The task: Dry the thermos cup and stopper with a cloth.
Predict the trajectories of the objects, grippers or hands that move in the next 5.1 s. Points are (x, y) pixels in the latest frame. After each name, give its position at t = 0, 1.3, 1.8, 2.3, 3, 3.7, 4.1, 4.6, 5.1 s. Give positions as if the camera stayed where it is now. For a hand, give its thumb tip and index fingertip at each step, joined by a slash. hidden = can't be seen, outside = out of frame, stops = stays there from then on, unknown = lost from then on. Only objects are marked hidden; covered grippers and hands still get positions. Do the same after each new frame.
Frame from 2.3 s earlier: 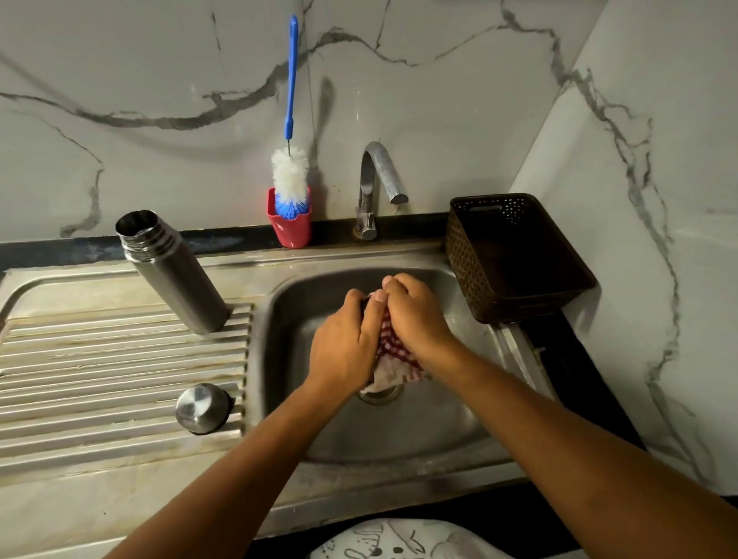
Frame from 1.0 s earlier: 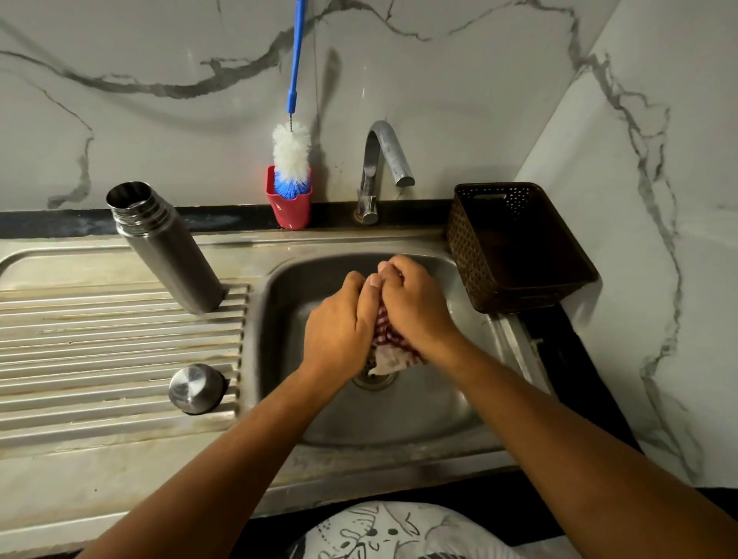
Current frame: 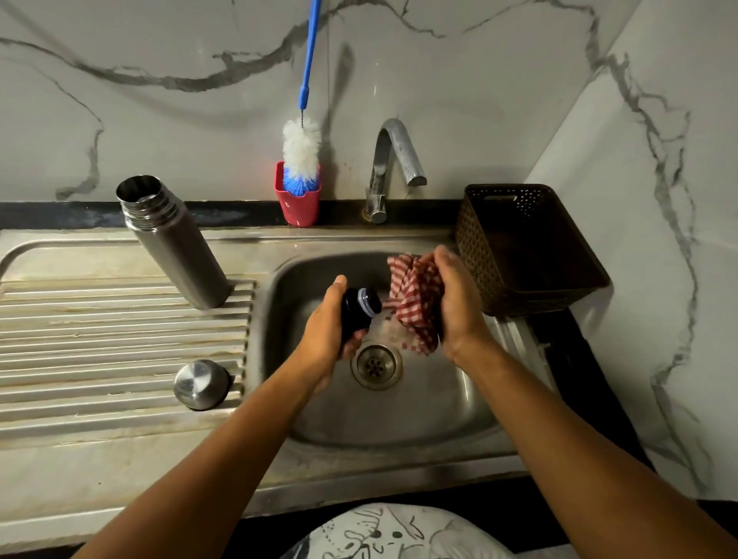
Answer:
black thermos stopper: (359, 308) (373, 306) (365, 314) (357, 321) (381, 306) (361, 300) (366, 304) stops
red and white checkered cloth: (414, 300) (391, 325) (384, 341) (426, 291) (412, 333) (394, 274) (371, 297) (379, 292) (384, 307)
left hand: (344, 278)/(367, 311) (361, 285)/(395, 299) (354, 278)/(354, 293) (336, 292)/(354, 316) (370, 290)/(384, 302) (348, 267)/(375, 304) (356, 288)/(381, 310) (363, 274)/(380, 299) (363, 286)/(384, 310)
right hand: (433, 248)/(414, 265) (400, 271)/(381, 286) (387, 274)/(370, 304) (433, 233)/(416, 258) (397, 279)/(387, 304) (401, 276)/(391, 241) (370, 311)/(361, 297) (388, 285)/(378, 281) (383, 297)/(374, 269)

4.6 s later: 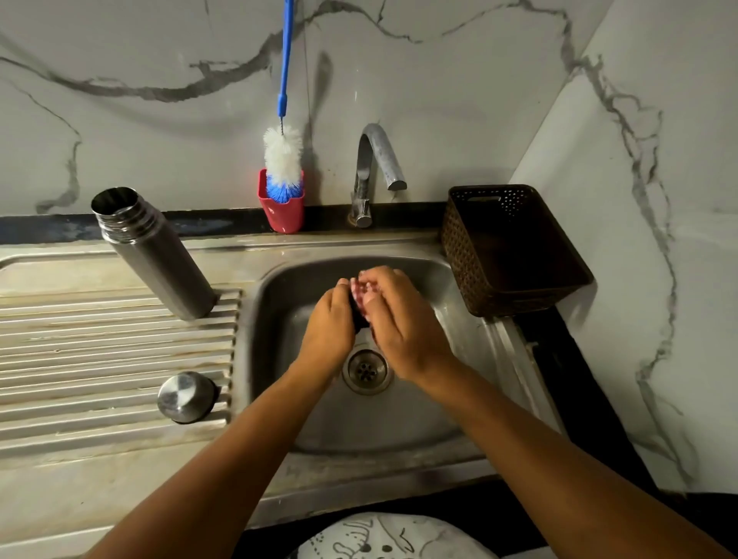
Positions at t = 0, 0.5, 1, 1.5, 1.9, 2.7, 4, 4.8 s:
red and white checkered cloth: (362, 297) (367, 312) (373, 327) (347, 318) (365, 336) (354, 311) (360, 326) (384, 323)
left hand: (346, 279)/(365, 304) (347, 292)/(369, 315) (335, 278)/(356, 303) (346, 300)/(368, 307) (340, 284)/(355, 295) (336, 275)/(366, 313) (345, 294)/(367, 312) (326, 297)/(350, 322)
right hand: (371, 290)/(361, 286) (367, 302)/(357, 274) (359, 279)/(357, 281) (350, 310)/(337, 287) (356, 277)/(353, 284) (355, 303)/(342, 278) (365, 302)/(350, 295) (383, 280)/(366, 287)

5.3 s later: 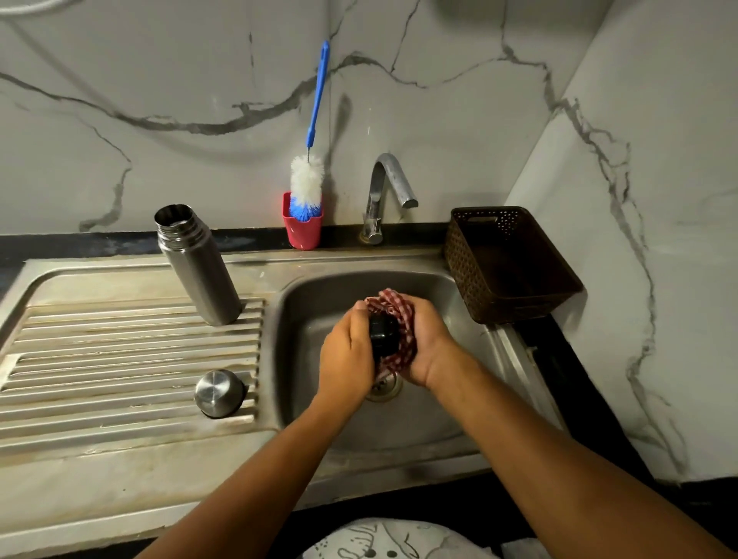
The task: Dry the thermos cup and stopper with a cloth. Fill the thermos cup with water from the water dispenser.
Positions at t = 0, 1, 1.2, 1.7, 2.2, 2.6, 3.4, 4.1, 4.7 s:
black thermos stopper: (383, 333) (236, 334) (230, 334) (224, 336) (213, 348) stops
red and white checkered cloth: (398, 325) (316, 354) (315, 360) (328, 350) (387, 328) (485, 271) (515, 252) (508, 273) (503, 272)
left hand: (361, 304)/(383, 320) (229, 334)/(214, 318) (225, 337)/(212, 318) (227, 321)/(214, 313) (371, 301)/(383, 307) (476, 237)/(484, 241) (510, 198)/(524, 227) (528, 196)/(531, 225) (267, 255)/(272, 264)
right hand: (389, 294)/(365, 309) (297, 294)/(289, 318) (297, 301)/(289, 323) (326, 296)/(301, 317) (398, 282)/(384, 303) (542, 243)/(520, 257) (536, 231)/(532, 238) (526, 228)/(513, 237) (311, 264)/(308, 271)

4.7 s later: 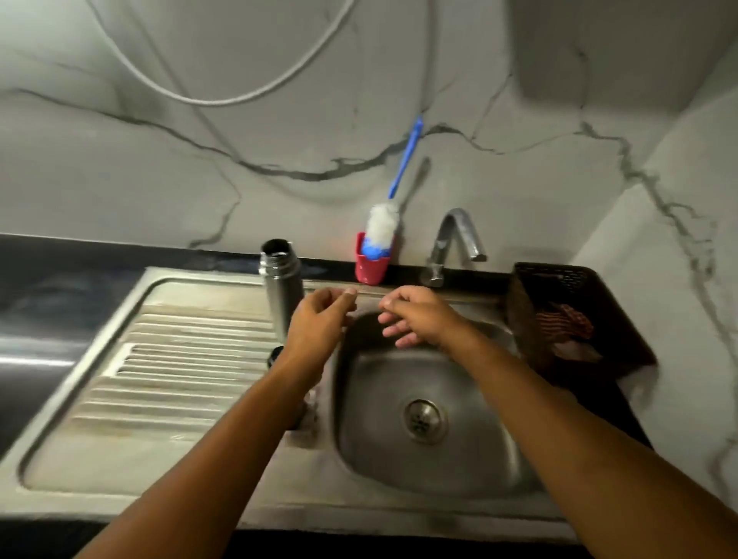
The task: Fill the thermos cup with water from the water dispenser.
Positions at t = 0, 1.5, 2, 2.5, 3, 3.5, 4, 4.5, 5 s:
stainless steel thermos bottle: (284, 293) outside outside outside outside outside stops
left hand: (352, 291)/(355, 299) outside unknown
right hand: (385, 302)/(382, 308) outside outside outside outside outside outside outside outside

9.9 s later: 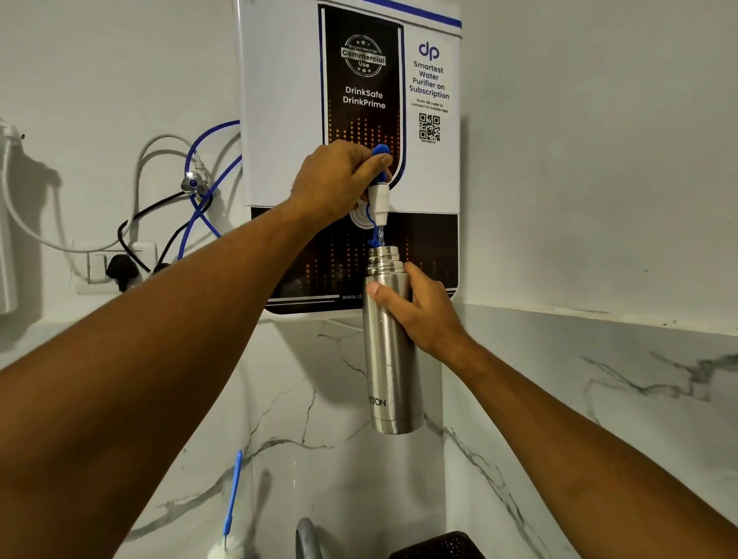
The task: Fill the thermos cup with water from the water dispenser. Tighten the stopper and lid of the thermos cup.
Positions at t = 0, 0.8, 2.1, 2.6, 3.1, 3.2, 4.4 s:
stainless steel thermos bottle: (393, 343) (394, 344) (393, 346) (393, 347) (351, 443) (319, 480) outside
blue water dispenser tap lever: (381, 156) (379, 154) (380, 155) (382, 165) (373, 172) (373, 172) hidden
left hand: (387, 152)/(382, 176) (384, 150)/(379, 175) (385, 151)/(381, 178) (386, 166)/(381, 182) (293, 374)/(302, 309) (258, 463)/(265, 383) outside
right hand: (371, 281)/(378, 279) (371, 282)/(378, 278) (370, 284)/(377, 281) (369, 287)/(379, 282) (323, 377)/(335, 356) (293, 410)/(309, 384) outside

